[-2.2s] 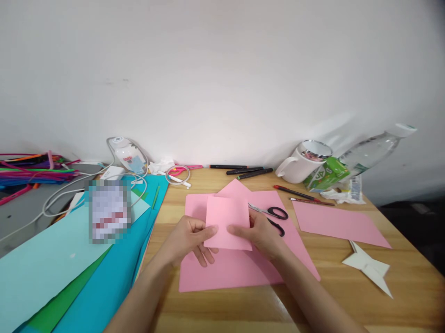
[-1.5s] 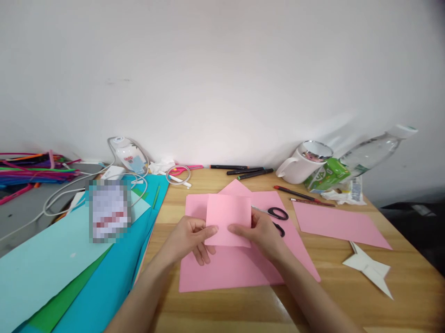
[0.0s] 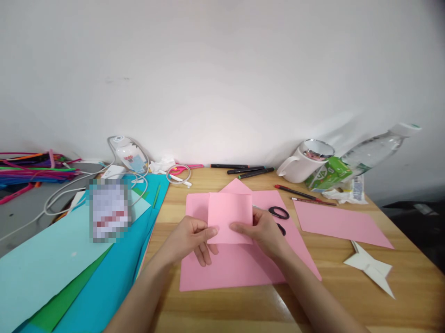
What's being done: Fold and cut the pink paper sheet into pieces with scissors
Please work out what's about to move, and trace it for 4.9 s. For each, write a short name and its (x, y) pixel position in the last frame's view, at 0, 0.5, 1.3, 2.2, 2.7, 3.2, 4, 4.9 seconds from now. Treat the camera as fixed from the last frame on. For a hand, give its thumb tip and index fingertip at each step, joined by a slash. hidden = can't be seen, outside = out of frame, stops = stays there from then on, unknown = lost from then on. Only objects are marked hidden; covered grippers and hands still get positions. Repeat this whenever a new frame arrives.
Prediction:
pink paper rectangle folded in half: (230, 218) (231, 218) (232, 216) (225, 227) (225, 227) (223, 226) stops
left hand: (225, 231)/(214, 249) (225, 229)/(215, 251) (221, 225)/(215, 246) (213, 217)/(216, 217) (214, 216)/(216, 217) (213, 215)/(213, 218) (209, 215)/(201, 231) (208, 214)/(204, 225)
right hand: (232, 227)/(232, 218) (231, 224)/(232, 220) (232, 221)/(235, 220) (232, 219)/(235, 228) (232, 219)/(231, 226) (229, 236)/(225, 222) (246, 210)/(248, 217) (237, 211)/(253, 229)

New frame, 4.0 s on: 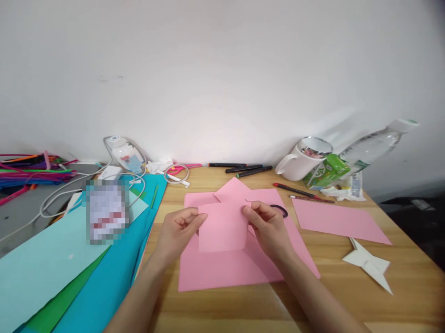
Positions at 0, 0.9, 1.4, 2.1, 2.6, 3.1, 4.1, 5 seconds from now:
pink paper rectangle folded in half: (222, 227) (220, 225) (214, 220) (223, 272) (220, 265) (229, 255) (211, 243) (212, 260)
left hand: (207, 215)/(198, 231) (206, 214)/(202, 225) (198, 208)/(195, 222) (221, 238)/(215, 244) (217, 230)/(210, 237) (211, 229)/(211, 233) (204, 222)/(204, 214) (209, 219)/(209, 215)
right hand: (244, 209)/(246, 216) (235, 210)/(251, 228) (232, 213)/(242, 229) (225, 240)/(224, 248) (244, 219)/(239, 224) (229, 225)/(241, 235) (240, 216)/(238, 213) (255, 209)/(251, 215)

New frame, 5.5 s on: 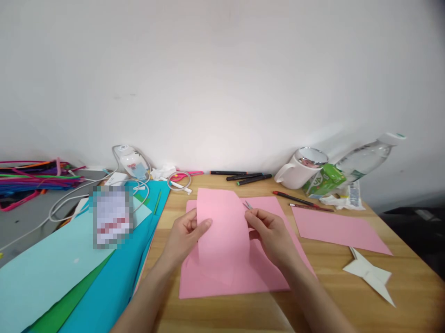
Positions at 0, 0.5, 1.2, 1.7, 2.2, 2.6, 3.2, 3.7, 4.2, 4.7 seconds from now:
pink paper rectangle: (223, 235) (221, 229) (225, 227) (215, 231) (217, 228) (218, 227) (217, 231) (217, 231) (218, 236) (219, 235)
right hand: (245, 212)/(247, 226) (238, 221)/(238, 222) (237, 227)/(231, 215) (227, 230)/(239, 233) (232, 225)/(241, 228) (233, 224)/(243, 227) (232, 226)/(243, 232) (231, 226)/(242, 232) (237, 219)/(237, 226) (236, 220)/(239, 229)

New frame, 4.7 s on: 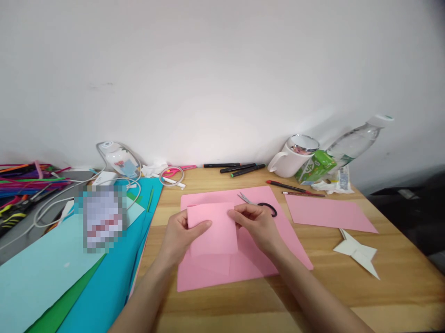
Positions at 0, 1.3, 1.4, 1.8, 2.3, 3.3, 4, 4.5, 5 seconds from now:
pink paper rectangle: (213, 228) (207, 226) (207, 226) (208, 225) (212, 226) (217, 220) (218, 213) (216, 208) (217, 208)
left hand: (213, 222)/(208, 219) (207, 217)/(202, 214) (207, 217)/(203, 214) (208, 217)/(204, 215) (206, 216)/(204, 220) (206, 218)/(201, 238) (206, 225)/(216, 213) (210, 226)/(218, 217) (198, 218)/(210, 213)
right hand: (229, 212)/(232, 221) (220, 233)/(230, 238) (220, 233)/(230, 238) (222, 219)/(229, 231) (227, 213)/(234, 227) (234, 207)/(240, 221) (221, 235)/(217, 239) (220, 230)/(215, 236) (238, 214)/(237, 221)

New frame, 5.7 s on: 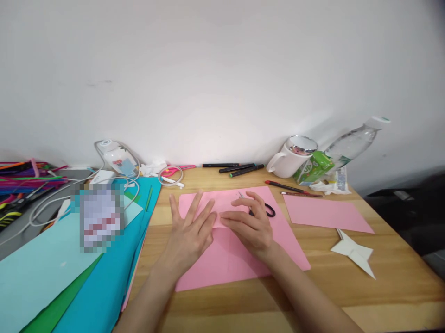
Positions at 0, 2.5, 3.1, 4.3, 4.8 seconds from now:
pink paper rectangle: (218, 209) (220, 217) (203, 198) (212, 210) (217, 212)
left hand: (207, 225)/(219, 217) (206, 226)/(207, 202) (197, 210)/(196, 211) (200, 210)/(202, 210) (202, 212)/(205, 216)

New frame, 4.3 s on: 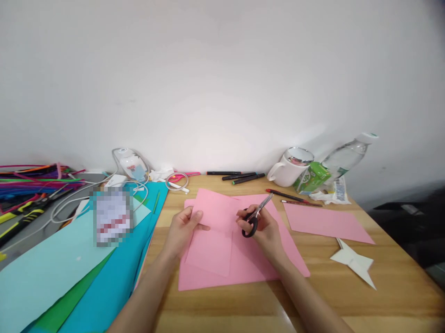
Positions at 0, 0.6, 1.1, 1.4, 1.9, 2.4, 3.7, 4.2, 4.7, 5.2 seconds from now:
pink paper rectangle: (216, 213) (220, 214) (222, 215) (233, 214) (209, 217) (186, 204) (211, 240) stops
black-handled scissors: (255, 216) (257, 217) (255, 220) (273, 220) (255, 242) (225, 258) (259, 246) stops
left hand: (205, 211)/(207, 212) (206, 214)/(209, 218) (206, 212)/(205, 201) (214, 235)/(212, 218) unknown
right hand: (240, 221)/(249, 213) (242, 220)/(249, 214) (243, 222)/(248, 217) (261, 215)/(265, 211) (240, 235)/(241, 229) (206, 255)/(208, 247) (257, 264)/(245, 255) (259, 267)/(247, 257) (260, 271)/(247, 256) (264, 276)/(247, 256)

